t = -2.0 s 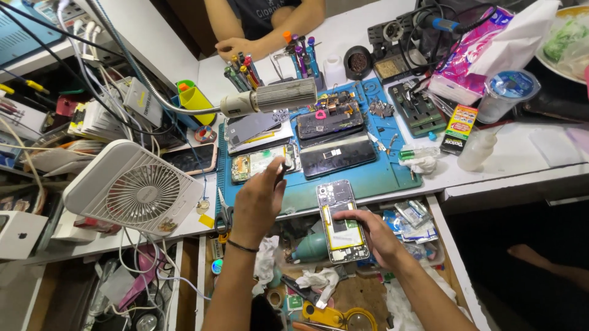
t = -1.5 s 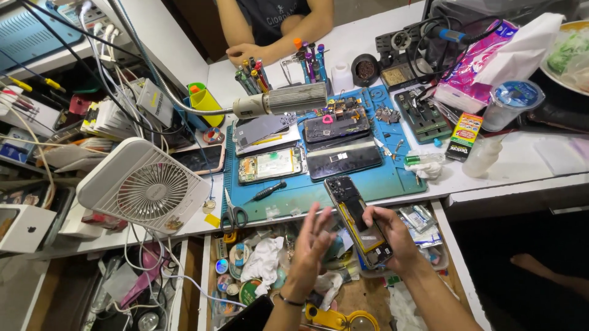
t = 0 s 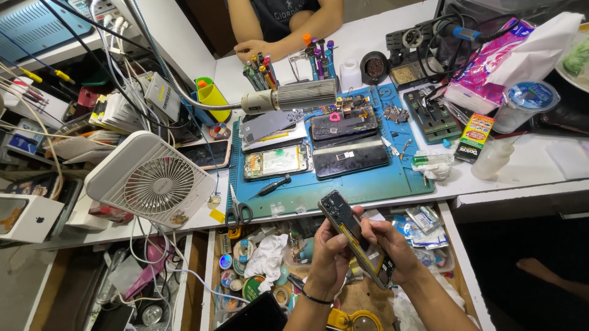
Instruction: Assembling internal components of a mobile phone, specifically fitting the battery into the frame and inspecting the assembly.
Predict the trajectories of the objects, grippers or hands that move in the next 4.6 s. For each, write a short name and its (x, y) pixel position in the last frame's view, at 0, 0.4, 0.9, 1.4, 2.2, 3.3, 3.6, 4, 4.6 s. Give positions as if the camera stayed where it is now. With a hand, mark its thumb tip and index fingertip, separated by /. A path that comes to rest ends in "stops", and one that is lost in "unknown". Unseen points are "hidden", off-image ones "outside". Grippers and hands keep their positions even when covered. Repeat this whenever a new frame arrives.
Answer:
realme smartphone: (356, 239) (356, 239) (356, 238) (375, 222) (392, 197) (390, 202) (392, 195) (375, 192) (390, 213)
left hand: (347, 237)/(358, 209) (346, 238)/(357, 209) (346, 237)/(357, 210) (313, 204)/(313, 179) (338, 157)/(337, 150) (338, 160)/(334, 155) (378, 216)/(345, 181) (391, 234)/(364, 189) (362, 241)/(404, 233)
right hand: (371, 221)/(374, 241) (371, 221)/(374, 241) (371, 220)/(375, 242) (389, 208)/(394, 227) (415, 196)/(410, 212) (409, 200)/(405, 167) (410, 197)/(419, 173) (398, 204)/(380, 183) (404, 234)/(364, 219)

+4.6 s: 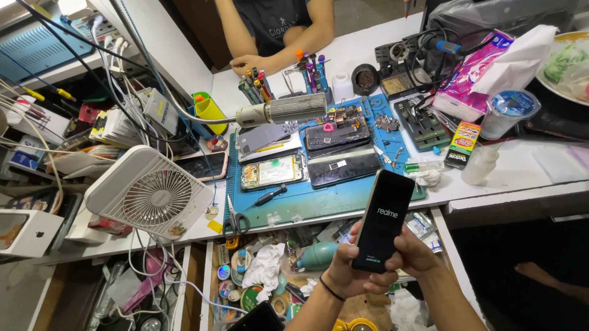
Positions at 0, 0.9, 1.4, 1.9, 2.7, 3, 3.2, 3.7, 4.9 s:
realme smartphone: (383, 221) (391, 208) (385, 212) (384, 214) (392, 216) (390, 219) (389, 220) (381, 222) (384, 238)
SIM card tray: (339, 164) (338, 164) (339, 165) (339, 164) (357, 181) (357, 181) (357, 182) (348, 186) hidden
left hand: (357, 249)/(398, 240) (331, 171)/(327, 163) (334, 169)/(329, 167) (334, 167)/(330, 169) (352, 183)/(347, 183) (351, 184)/(345, 184) (351, 184)/(344, 184) (342, 187)/(334, 187) (355, 193)/(352, 158)
right hand: (396, 241)/(358, 227) (383, 216)/(376, 211) (380, 222)/(367, 213) (379, 223)/(365, 216) (396, 222)/(376, 219) (393, 227)/(372, 220) (389, 227)/(371, 218) (377, 230)/(360, 217) (387, 243)/(364, 239)

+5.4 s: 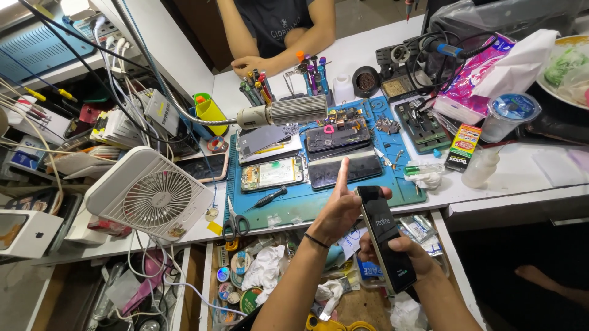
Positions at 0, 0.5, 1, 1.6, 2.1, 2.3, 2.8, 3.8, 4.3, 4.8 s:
realme smartphone: (387, 240) (380, 213) (352, 229) (394, 228) (391, 233) (392, 233) (382, 236) (388, 238) (384, 239) (389, 239)
gold phone back cover: (264, 138) (264, 138) (264, 138) (264, 138) (267, 138) (266, 137) (315, 231) (389, 239) stops
left hand: (361, 195)/(347, 160) (383, 263)/(343, 208) (334, 262)/(372, 254) (277, 160)/(273, 141) (267, 158)/(251, 128) (267, 156)/(246, 132) (319, 252)/(327, 220) (390, 264)/(377, 229) (390, 268)/(377, 233) (391, 277)/(381, 235)
right hand: (389, 244)/(365, 240) (368, 223)/(364, 218) (398, 229)/(358, 203) (433, 205)/(376, 193) (426, 206)/(370, 197) (434, 207)/(369, 196) (426, 212)/(365, 199) (423, 229)/(371, 203) (418, 232)/(367, 205) (379, 238)/(369, 205)

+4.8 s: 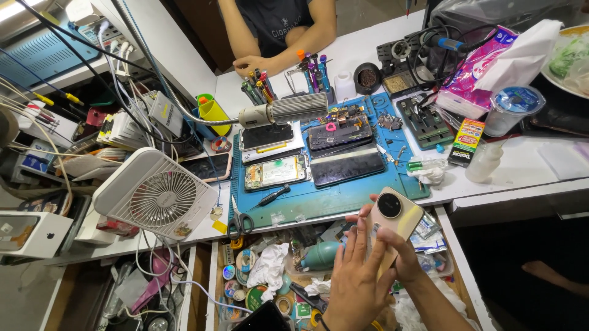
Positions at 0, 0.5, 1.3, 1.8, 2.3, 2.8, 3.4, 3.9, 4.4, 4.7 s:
realme smartphone: (392, 232) (374, 258) (372, 255) (410, 224) (407, 229) (415, 226) (418, 232) (419, 232) (417, 230) (415, 228)
gold phone back cover: (392, 232) (374, 258) (372, 255) (409, 224) (406, 230) (415, 227) (418, 233) (420, 232) (418, 230) (416, 228)
left hand: (395, 269)/(383, 228) (358, 213)/(369, 212) (389, 210)/(389, 190) (382, 258)/(379, 243) (358, 245)/(366, 238) (382, 262)/(372, 240) (380, 272)/(379, 265) (391, 264)/(380, 230) (375, 259)/(373, 242) (382, 267)/(377, 241)
right hand: (381, 230)/(372, 199) (374, 257)/(349, 241) (374, 250)/(346, 243) (415, 223)/(409, 187) (412, 227)/(399, 191) (418, 227)/(417, 191) (423, 226)/(424, 201) (422, 227)/(426, 200) (421, 226)/(423, 192) (416, 229)/(420, 187)

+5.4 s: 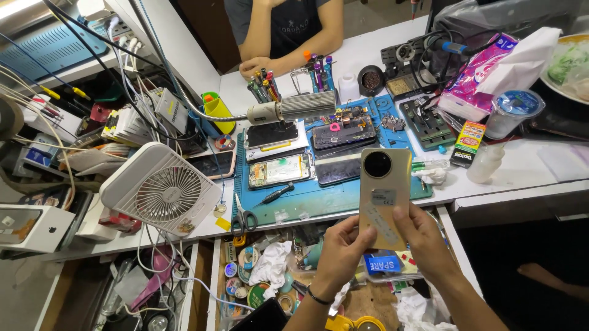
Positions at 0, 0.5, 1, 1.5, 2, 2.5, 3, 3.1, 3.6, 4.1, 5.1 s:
realme smartphone: (384, 199) (365, 239) (401, 220) (403, 194) (372, 23) (347, 29) (332, 31) (327, 29) hidden hidden (288, 68)
gold phone back cover: (384, 199) (365, 239) (401, 220) (404, 194) (373, 24) (348, 30) (334, 31) (329, 30) hidden hidden hidden
crumpled white tissue: (417, 311) (417, 311) (417, 311) (417, 311) (417, 311) (417, 311) (417, 311) (417, 311) (417, 311) (417, 311) (348, 269)
left hand: (376, 228)/(380, 219) (357, 194)/(367, 195) (353, 181)/(347, 158) (373, 196)/(348, 159) (387, 261)/(386, 237) (379, 257)/(382, 236) (378, 256)/(379, 235) (378, 256)/(379, 235) (380, 259)/(375, 228) (349, 250)/(323, 228) (348, 269)/(351, 256)
right hand: (396, 209)/(377, 201) (379, 247)/(367, 249) (417, 224)/(395, 223) (419, 198)/(401, 196) (384, 29)/(371, 37) (360, 33)/(349, 39) (347, 28)/(338, 35) (350, 15)/(325, 28) (396, 232)/(396, 211) (410, 232)/(408, 219) (346, 267)/(329, 236)

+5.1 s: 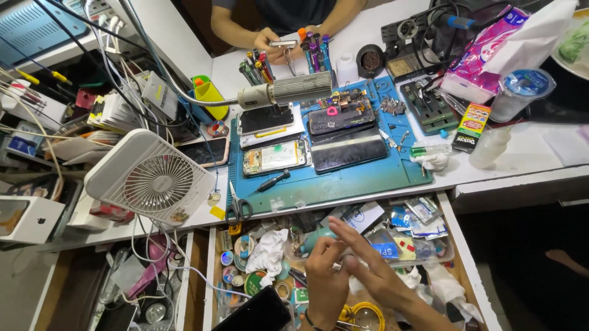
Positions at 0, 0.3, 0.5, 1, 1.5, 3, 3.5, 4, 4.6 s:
crumpled white tissue: (348, 257) (369, 245) (369, 242) (351, 255) (446, 282) stops
dark-screened phone with pink edge: (203, 153) (203, 153) (203, 153) (203, 153) (203, 153) (222, 158) (221, 157) (226, 150) (222, 138)
left hand: (347, 257)/(351, 244) (384, 289)/(359, 246) (383, 272)/(379, 242) (345, 244)/(348, 233) (232, 153)/(236, 145) (220, 166)/(229, 143) (216, 170)/(228, 141) (221, 167)/(232, 141) (228, 166)/(229, 129)
right hand: (346, 256)/(328, 224) (374, 221)/(352, 201) (411, 223)/(357, 207) (347, 260)/(336, 227) (342, 275)/(330, 265) (349, 256)/(344, 255) stops

